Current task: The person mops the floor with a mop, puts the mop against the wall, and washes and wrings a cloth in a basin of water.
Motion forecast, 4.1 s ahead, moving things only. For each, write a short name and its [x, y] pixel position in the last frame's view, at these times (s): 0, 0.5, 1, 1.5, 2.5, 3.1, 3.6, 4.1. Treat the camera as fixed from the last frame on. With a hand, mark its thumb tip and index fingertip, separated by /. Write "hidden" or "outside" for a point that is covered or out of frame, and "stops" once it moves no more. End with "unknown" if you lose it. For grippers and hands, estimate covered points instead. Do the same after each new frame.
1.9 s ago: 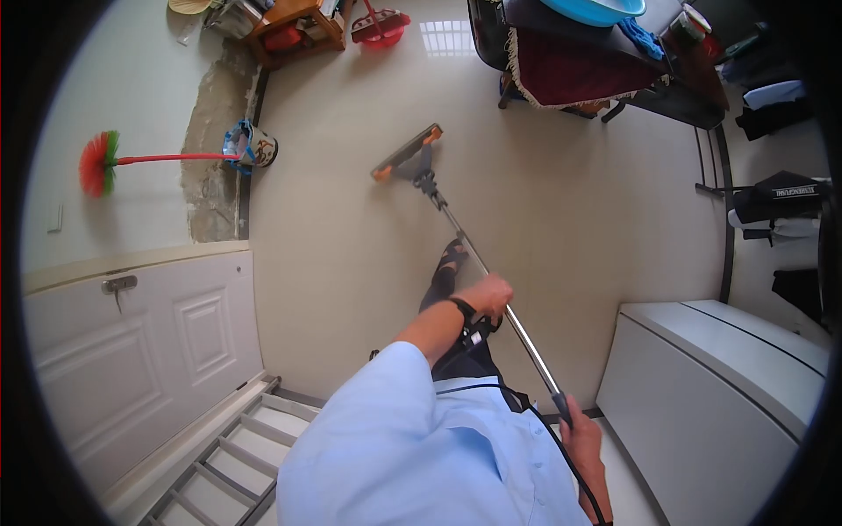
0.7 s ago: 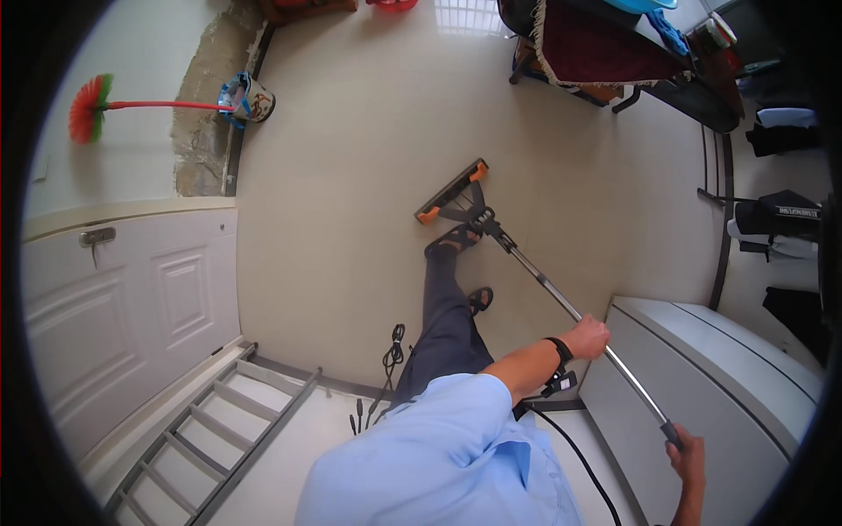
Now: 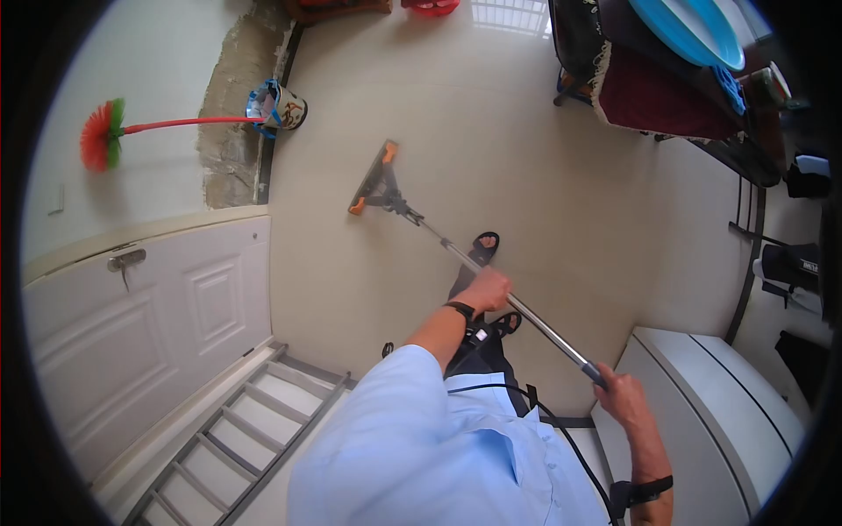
sponge mop with metal handle and grey-orange head: [450, 246] [390, 245] [523, 286] [432, 246] [260, 182] [174, 168] [145, 172] [140, 157]
left hand: [501, 297]/[499, 294] [442, 283]/[440, 281] [584, 341]/[581, 338] [480, 292]/[480, 292] [259, 173]/[240, 174] [128, 158]/[138, 170] [100, 170]/[108, 176] [99, 183]/[103, 184]
right hand: [600, 390]/[602, 368] [557, 361]/[559, 339] [688, 431]/[699, 420] [587, 381]/[598, 376] [610, 273]/[607, 270] [615, 191]/[609, 196] [517, 133]/[522, 143] [368, 76]/[378, 81]

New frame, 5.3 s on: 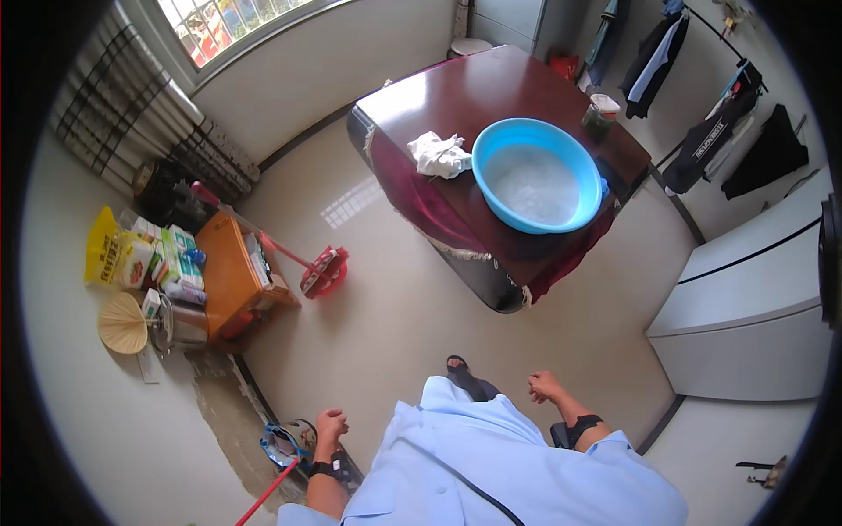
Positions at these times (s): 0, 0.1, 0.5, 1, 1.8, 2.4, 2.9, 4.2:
blue cloth: [604, 188] [604, 188] [604, 188] [604, 188] [604, 188] [604, 188] [594, 174] [559, 147]
left hand: [346, 417]/[343, 411] [361, 403]/[358, 397] [382, 408]/[380, 406] [347, 361]/[347, 360] [294, 303]/[294, 301] [356, 271]/[356, 271] [388, 283]/[386, 284] [527, 165]/[531, 124]
right hand: [531, 381]/[528, 381] [537, 377]/[533, 378] [534, 367]/[530, 371] [478, 329]/[479, 329] [426, 303]/[431, 302] [590, 296]/[587, 299] [590, 191]/[589, 182] [586, 135]/[572, 135]

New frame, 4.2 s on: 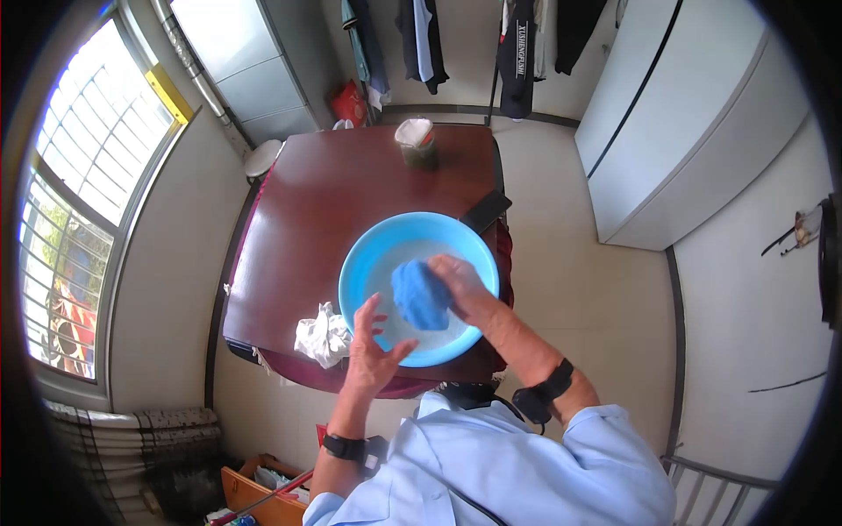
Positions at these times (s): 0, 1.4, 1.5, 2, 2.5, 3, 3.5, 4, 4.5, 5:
blue cloth: [421, 293] [459, 319] [463, 315] [458, 300] [423, 316] [414, 285] [427, 284] [412, 301] [390, 290] [423, 279]
left hand: [410, 342]/[377, 299] [451, 314]/[436, 311] [450, 317]/[436, 314] [449, 298]/[448, 304] [389, 327]/[385, 318] [361, 271]/[356, 262] [401, 325]/[410, 299] [391, 305]/[401, 277] [414, 292]/[414, 275] [414, 273]/[420, 288]
right hand: [436, 259]/[422, 268] [467, 304]/[466, 302] [472, 296]/[469, 295] [448, 313]/[442, 288] [446, 288]/[444, 284] [471, 259]/[468, 257] [427, 322]/[427, 297] [426, 312]/[432, 283] [372, 266]/[382, 276] [429, 262]/[437, 273]

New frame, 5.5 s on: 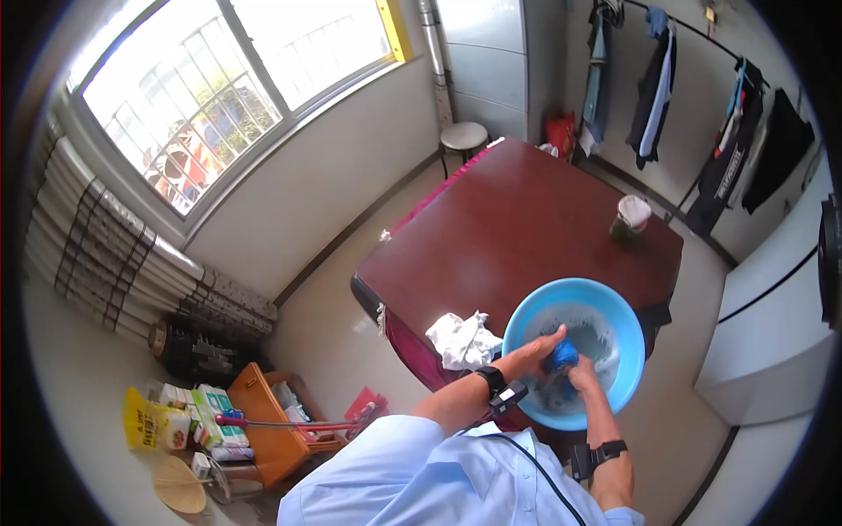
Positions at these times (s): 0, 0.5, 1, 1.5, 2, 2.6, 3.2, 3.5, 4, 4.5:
blue cloth: [562, 356] [572, 356] [574, 358] [561, 359] [586, 356] [560, 359] [580, 359] [575, 363] [556, 367] [573, 352]
left hand: [563, 325]/[561, 340] [589, 362]/[589, 351] [566, 337]/[557, 348] [569, 338]/[581, 348] [592, 344]/[587, 350] [561, 358]/[558, 340] [590, 351]/[592, 359] [571, 340]/[560, 355] [562, 353]/[562, 339] [583, 343]/[587, 347]
right hand: [564, 367]/[569, 358] [578, 333]/[585, 334] [587, 355]/[601, 353] [557, 347]/[559, 343] [592, 330]/[596, 337] [560, 367]/[565, 362] [585, 330]/[590, 334] [590, 348]/[598, 354] [551, 368]/[555, 367] [578, 325]/[583, 334]

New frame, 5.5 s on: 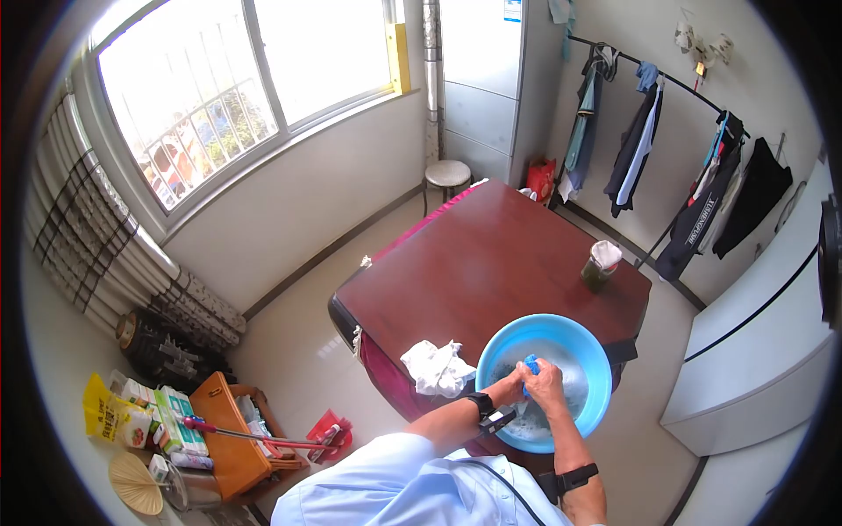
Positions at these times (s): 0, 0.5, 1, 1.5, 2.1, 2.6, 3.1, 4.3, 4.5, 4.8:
blue cloth: [530, 371] [548, 388] [534, 389] [539, 379] [541, 384] [549, 388] [541, 399] [536, 384] [544, 386] [542, 390]
left hand: [534, 393]/[539, 377] [547, 383]/[545, 392] [533, 371]/[522, 381] [547, 387]/[551, 379] [542, 358]/[528, 365] [545, 390]/[562, 377] [524, 400]/[533, 384] [551, 371]/[557, 370] [554, 372]/[555, 377] [539, 367]/[527, 379]
right hand: [524, 365]/[532, 371] [556, 365]/[562, 372] [539, 398]/[545, 389] [540, 356]/[545, 362] [559, 385]/[563, 389] [550, 400]/[551, 388] [552, 406]/[555, 401] [544, 357]/[548, 365] [556, 355]/[556, 363] [559, 377]/[566, 384]

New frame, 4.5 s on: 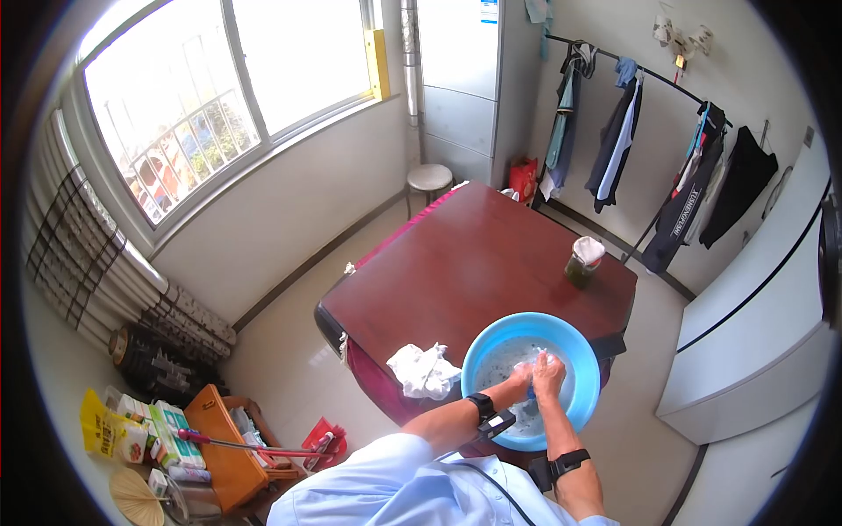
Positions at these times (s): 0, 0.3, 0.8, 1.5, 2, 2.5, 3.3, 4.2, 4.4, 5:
blue cloth: [531, 384] [531, 388] [513, 376] [531, 390] [517, 384] [536, 383] [512, 379] [522, 390] [518, 382] [536, 388]
left hand: [541, 370]/[543, 374] [526, 366]/[515, 378] [506, 394]/[516, 355] [530, 370]/[521, 379] [515, 396]/[522, 370] [540, 384]/[537, 384] [519, 389]/[525, 373] [526, 374]/[520, 384] [519, 397]/[522, 379] [534, 379]/[527, 383]
right hand: [541, 353]/[542, 361] [546, 374]/[555, 381] [512, 380]/[512, 378] [546, 381]/[553, 385] [513, 372]/[518, 371] [540, 359]/[544, 365] [507, 372]/[513, 376] [523, 395]/[527, 393] [512, 379]/[520, 382] [540, 371]/[547, 375]

